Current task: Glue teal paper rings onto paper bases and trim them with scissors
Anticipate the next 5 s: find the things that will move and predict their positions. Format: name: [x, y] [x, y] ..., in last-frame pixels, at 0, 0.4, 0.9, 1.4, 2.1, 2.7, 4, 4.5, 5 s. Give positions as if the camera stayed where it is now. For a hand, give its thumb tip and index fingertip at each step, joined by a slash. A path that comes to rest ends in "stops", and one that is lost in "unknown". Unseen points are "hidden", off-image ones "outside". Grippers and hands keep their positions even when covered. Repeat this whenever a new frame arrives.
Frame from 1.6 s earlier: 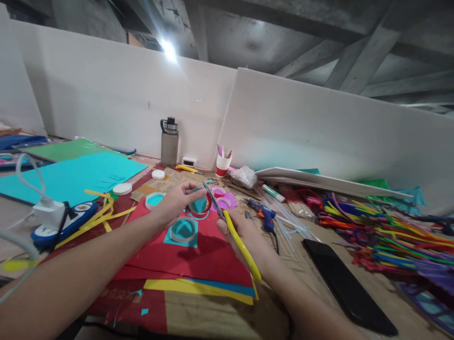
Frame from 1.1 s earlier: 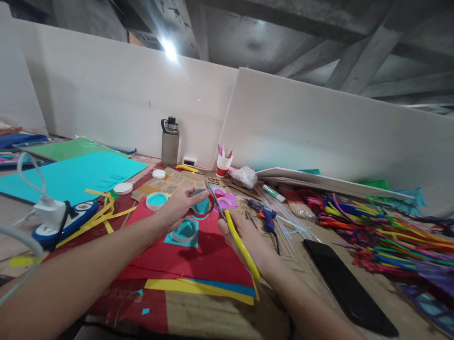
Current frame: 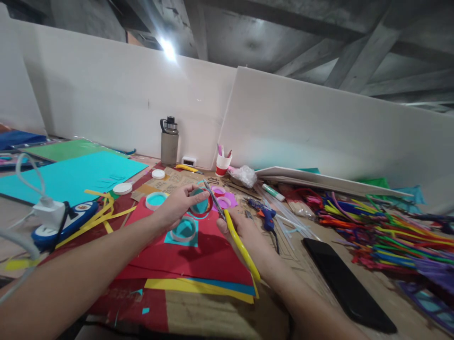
left hand: [209, 193]/[208, 193] [209, 195]/[206, 190] [214, 201]/[209, 195] [214, 203]/[210, 196] [213, 201]/[208, 194] [213, 202]/[209, 195] [213, 207]/[208, 193] [211, 208]/[207, 190] [211, 201]/[207, 186]

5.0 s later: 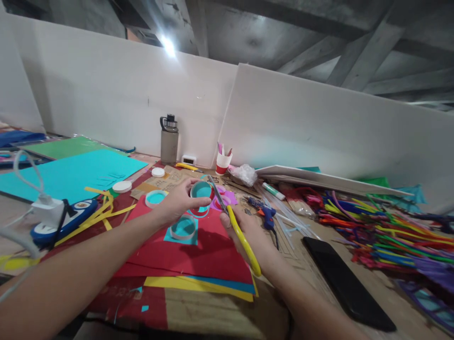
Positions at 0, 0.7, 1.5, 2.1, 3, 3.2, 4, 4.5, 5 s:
paper ring with teal base: [201, 193] [203, 194] [202, 193] [203, 194] [202, 193] [201, 192] [183, 185] [175, 180] [181, 193]
left hand: [211, 200]/[207, 184] [214, 203]/[209, 188] [211, 203]/[209, 183] [214, 203]/[209, 187] [212, 203]/[210, 185] [209, 201]/[207, 186] [184, 182]/[183, 181] [177, 177]/[175, 173] [181, 187]/[183, 180]
right hand: [221, 213]/[223, 223] [221, 213]/[222, 221] [222, 213]/[224, 221] [221, 214]/[223, 221] [222, 214]/[225, 225] [222, 213]/[225, 223] [225, 212]/[227, 210] [229, 218]/[233, 212] [233, 219]/[233, 213]

